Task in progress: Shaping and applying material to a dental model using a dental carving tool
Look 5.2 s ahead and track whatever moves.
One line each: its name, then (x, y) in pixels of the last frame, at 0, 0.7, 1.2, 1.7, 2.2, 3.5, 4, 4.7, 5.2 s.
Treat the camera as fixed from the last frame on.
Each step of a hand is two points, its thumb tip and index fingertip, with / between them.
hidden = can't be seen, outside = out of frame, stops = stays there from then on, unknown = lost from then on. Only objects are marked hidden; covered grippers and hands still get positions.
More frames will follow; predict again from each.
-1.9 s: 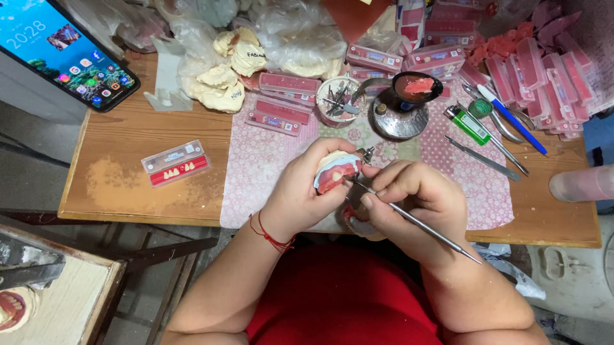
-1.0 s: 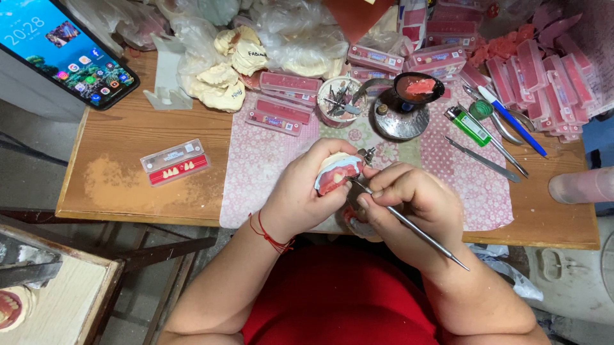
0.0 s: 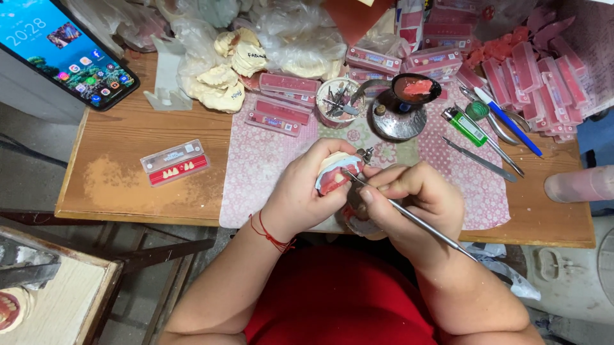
dental model on metal articulator: (346, 188) (345, 187) (345, 186) (347, 187) (355, 192) (339, 188) (338, 181) (346, 168) (346, 168)
metal wax carving tool: (411, 216) (401, 221) (398, 225) (410, 220) (500, 117) (492, 175) (436, 148) (425, 177) (425, 177)
left hand: (347, 183)/(353, 148) (347, 182)/(352, 148) (346, 183)/(353, 148) (346, 184)/(354, 147) (343, 187)/(353, 154) (335, 183)/(348, 148) (340, 185)/(352, 142) (168, 169)/(168, 171) (193, 153)/(192, 158)
right hand: (356, 193)/(376, 197) (354, 192)/(372, 200) (355, 189)/(371, 202) (366, 189)/(383, 196) (455, 102)/(480, 102) (484, 154)/(476, 133) (443, 155)/(440, 142) (229, 285)/(224, 263) (186, 228)/(207, 194)

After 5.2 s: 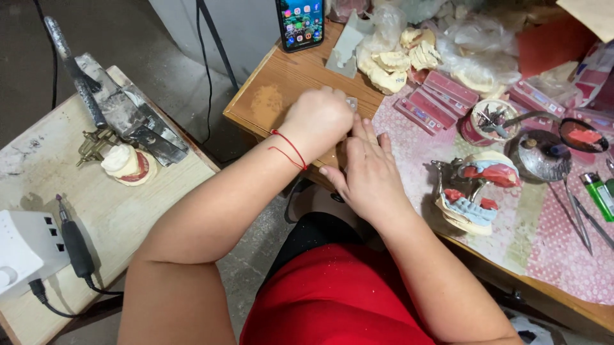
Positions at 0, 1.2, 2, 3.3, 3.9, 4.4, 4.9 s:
black rotary handpiece with pink bur: (76, 246) (76, 246) (76, 246) (271, 196) (280, 202) (290, 227) (300, 227)
left hand: (344, 116)/(341, 120) (199, 275)/(201, 264) (181, 264)/(183, 257) (70, 252)/(77, 254) (140, 234)/(137, 238) (232, 247)/(227, 245) (245, 244)/(241, 242)
right hand: (321, 170)/(346, 152) (233, 249)/(224, 250) (217, 269)/(196, 255) (235, 200)/(229, 212) (239, 223)/(230, 208) (242, 253)/(258, 247) (251, 249)/(272, 241)

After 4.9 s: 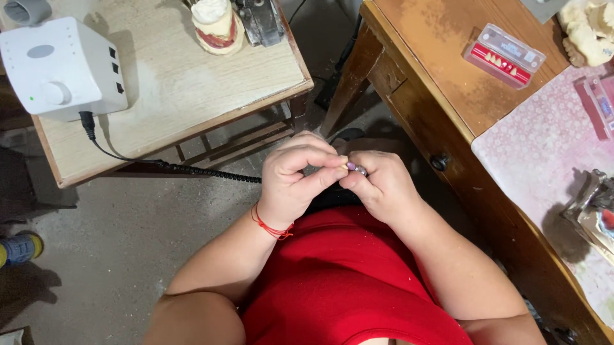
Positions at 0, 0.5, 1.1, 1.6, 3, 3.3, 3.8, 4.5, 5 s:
black rotary handpiece with pink bur: (366, 173) (367, 173) (368, 170) (366, 168) (367, 170) (366, 170) (367, 170) (366, 171) (379, 166)
right hand: (339, 176)/(353, 176) (341, 171)/(351, 176) (342, 166)/(356, 175) (339, 166)/(362, 171) (339, 168)/(358, 174) (339, 167)/(360, 175) (340, 170)/(362, 171) (339, 166)/(354, 175) (350, 168)/(346, 164)

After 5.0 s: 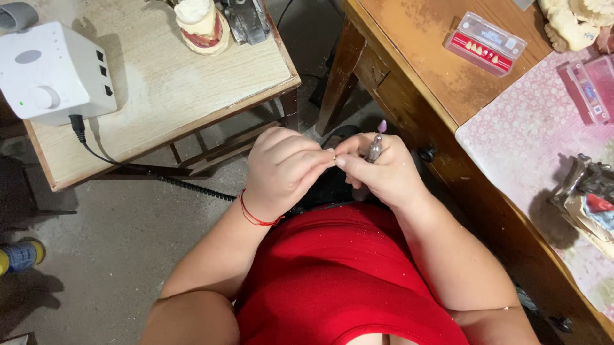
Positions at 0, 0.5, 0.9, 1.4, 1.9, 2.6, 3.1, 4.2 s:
black rotary handpiece with pink bur: (369, 161) (365, 168) (367, 151) (361, 152) (315, 129) (126, 109) hidden hidden
left hand: (330, 155)/(333, 153) (333, 167)/(334, 165) (238, 131)/(233, 135) (100, 114)/(120, 102) (312, 198)/(314, 189) (147, 124)/(140, 121) (484, 98)/(473, 97) (609, 204)/outside
right hand: (340, 164)/(335, 160) (340, 167)/(338, 167) (336, 148)/(353, 148) (328, 146)/(330, 136) (292, 112)/(303, 79) (505, 306)/(484, 283) outside outside

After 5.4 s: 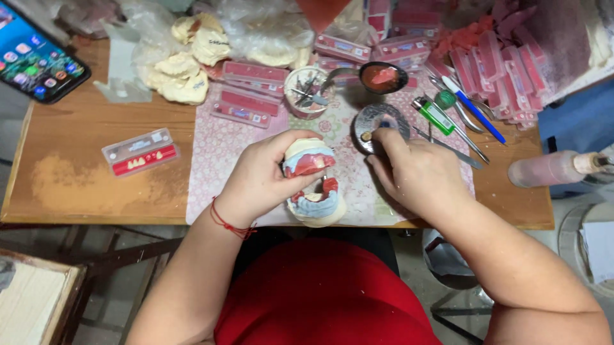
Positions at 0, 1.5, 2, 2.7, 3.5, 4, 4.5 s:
dental model on metal articulator: (313, 180) (313, 179) (315, 177) (312, 177) (332, 170) (335, 173) (337, 176)
metal wax carving tool: (422, 167) (422, 167) (422, 167) (430, 157) (480, 149) (441, 142) (436, 140)
left hand: (320, 177)/(318, 139) (320, 174)/(314, 140) (318, 171)/(313, 141) (317, 174)/(315, 121) (329, 150)/(316, 117) (335, 161)/(324, 127) (331, 163)/(325, 130)
right hand: (374, 160)/(380, 137) (436, 109)/(457, 114) (406, 66)/(403, 50) (428, 177)/(438, 163) (468, 140)/(464, 119) (448, 144)/(429, 130) (447, 145)/(431, 132)

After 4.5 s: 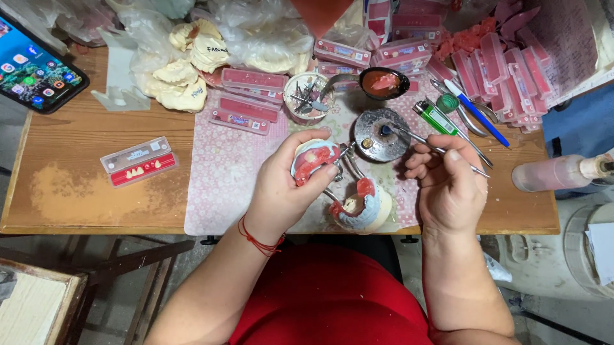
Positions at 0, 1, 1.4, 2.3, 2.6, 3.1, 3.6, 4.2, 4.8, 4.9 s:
metal wax carving tool: (439, 150) (453, 136) (394, 201) (454, 123) (440, 120) (393, 183) (380, 211) (381, 215) (445, 183) (471, 147)
left hand: (333, 173)/(326, 140) (334, 177)/(330, 146) (335, 182)/(337, 146) (334, 181)/(331, 149) stops
right hand: (450, 153)/(434, 139) (462, 136)/(455, 130) (413, 207)/(407, 198) (464, 120)/(455, 110) (452, 117)/(442, 110) (420, 195)/(410, 179) (395, 223)/(384, 207) (394, 228)/(383, 212) (450, 186)/(443, 179) (476, 140)/(470, 131)

